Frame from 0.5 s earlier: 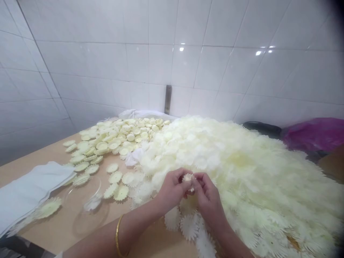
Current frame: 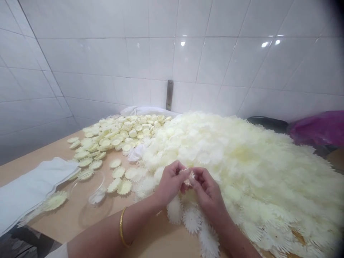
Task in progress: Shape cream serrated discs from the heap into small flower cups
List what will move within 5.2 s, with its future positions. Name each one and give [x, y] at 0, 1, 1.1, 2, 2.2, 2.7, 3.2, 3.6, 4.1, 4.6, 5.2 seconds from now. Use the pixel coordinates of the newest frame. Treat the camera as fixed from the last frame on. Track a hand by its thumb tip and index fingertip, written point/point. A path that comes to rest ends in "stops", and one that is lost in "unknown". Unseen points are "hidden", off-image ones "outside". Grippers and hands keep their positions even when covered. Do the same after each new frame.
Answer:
left hand: [192, 168]/[186, 175] [196, 174]/[193, 185] [201, 181]/[195, 185] [190, 167]/[191, 182] [186, 164]/[193, 184] [197, 174]/[192, 180] [197, 180]/[192, 181] [197, 174]/[193, 180] [198, 178]/[198, 178] [197, 178]/[193, 183] [191, 170]/[195, 179]
right hand: [192, 178]/[190, 174] [195, 175]/[196, 183] [199, 174]/[199, 184] [194, 181]/[193, 178] [197, 183]/[191, 184] [203, 173]/[206, 182] [196, 178]/[198, 178] [198, 174]/[199, 182] [220, 164]/[221, 175] [213, 172]/[210, 168] [192, 184]/[194, 188]

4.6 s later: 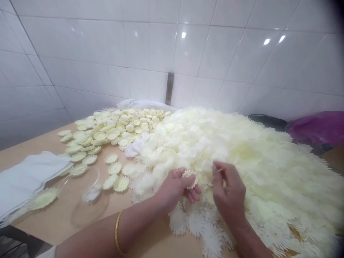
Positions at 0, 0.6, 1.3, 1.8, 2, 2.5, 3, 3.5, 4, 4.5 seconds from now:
left hand: [199, 175]/[194, 181] [193, 167]/[196, 177] [198, 175]/[195, 179] [191, 166]/[195, 182] [191, 165]/[196, 187] [196, 184]/[188, 169] [202, 185]/[198, 179] [198, 179]/[199, 176] [202, 185]/[200, 176] [196, 182]/[195, 177]
right hand: [216, 169]/[213, 165] [194, 182]/[196, 186] [197, 179]/[197, 180] [196, 184]/[194, 186] [197, 184]/[192, 188] [201, 174]/[202, 183] [197, 177]/[197, 181] [206, 174]/[205, 178] [200, 179]/[198, 185] [198, 174]/[203, 185]

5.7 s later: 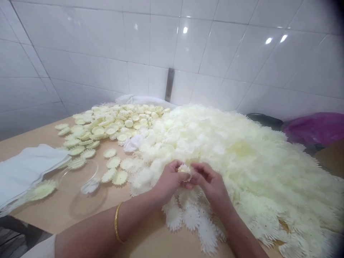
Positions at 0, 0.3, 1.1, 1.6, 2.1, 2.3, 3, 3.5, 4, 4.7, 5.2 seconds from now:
small stack of cream serrated discs: [184, 172] [187, 174] [193, 175] [187, 170] [187, 170] [187, 174] [190, 172] [190, 175] [193, 176] [187, 176] [190, 175]
left hand: [194, 177]/[188, 170] [193, 181]/[195, 168] [199, 178]/[200, 170] [193, 171]/[194, 164] [194, 170]/[196, 166] [196, 170]/[196, 175] [196, 168]/[196, 176] [202, 177]/[198, 182] [200, 175]/[199, 181] [194, 167]/[192, 176] [198, 176]/[196, 175]
right hand: [193, 171]/[191, 168] [194, 173]/[188, 173] [201, 164]/[204, 176] [211, 166]/[211, 157] [201, 171]/[199, 172] [202, 170]/[200, 174] [198, 171]/[197, 177] [200, 169]/[200, 182] [230, 162]/[222, 172] [194, 176]/[194, 174] [201, 171]/[195, 175]

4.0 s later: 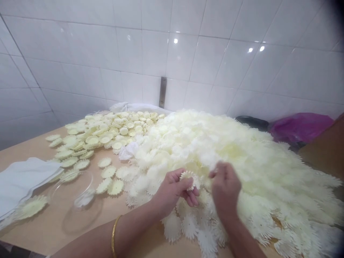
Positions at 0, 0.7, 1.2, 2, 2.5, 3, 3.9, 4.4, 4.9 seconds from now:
small stack of cream serrated discs: [189, 181] [183, 181] [186, 180] [189, 180] [186, 185] [183, 179] [179, 174] [185, 179] [186, 183]
left hand: [195, 179]/[194, 185] [189, 172]/[188, 181] [193, 180]/[192, 179] [195, 177]/[196, 183] [192, 186]/[194, 188] [189, 171]/[189, 172] [187, 168]/[186, 174] [186, 167]/[193, 178] [197, 180]/[195, 186]
right hand: [222, 164]/[216, 174] [189, 180]/[190, 178] [196, 175]/[190, 179] [203, 166]/[201, 177] [216, 161]/[214, 169] [197, 173]/[197, 173] [201, 174]/[197, 168] [192, 178]/[191, 179] [193, 176]/[190, 179]

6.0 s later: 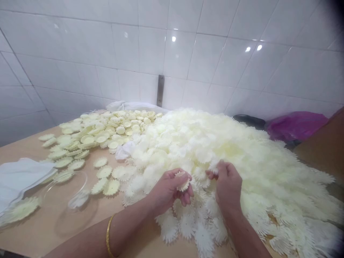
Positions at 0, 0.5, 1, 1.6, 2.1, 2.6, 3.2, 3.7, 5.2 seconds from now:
small stack of cream serrated discs: [182, 181] [182, 181] [179, 180] [184, 179] [185, 178] [181, 182] [187, 188] [180, 179] [183, 177]
left hand: [191, 176]/[192, 181] [190, 175]/[188, 185] [183, 167]/[185, 182] [194, 181]/[192, 178] [184, 183]/[186, 181] [181, 182]/[176, 185] [195, 187]/[196, 185] [188, 173]/[186, 184] [186, 172]/[184, 169]
right hand: [220, 159]/[216, 169] [210, 165]/[205, 165] [191, 177]/[188, 176] [191, 174]/[192, 180] [194, 171]/[194, 179] [197, 170]/[198, 176] [202, 169]/[200, 174] [185, 180]/[186, 177] [192, 175]/[189, 178]

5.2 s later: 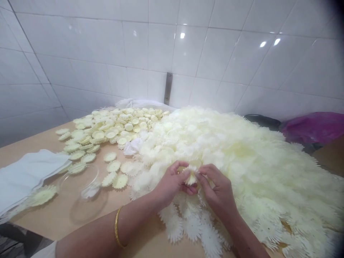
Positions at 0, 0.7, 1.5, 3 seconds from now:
left hand: [193, 170]/[191, 168] [196, 170]/[195, 178] [201, 183]/[196, 179] [190, 167]/[186, 183]
right hand: [200, 174]/[196, 177] [193, 180]/[198, 186] [199, 174]/[197, 178] [194, 179]/[194, 185]

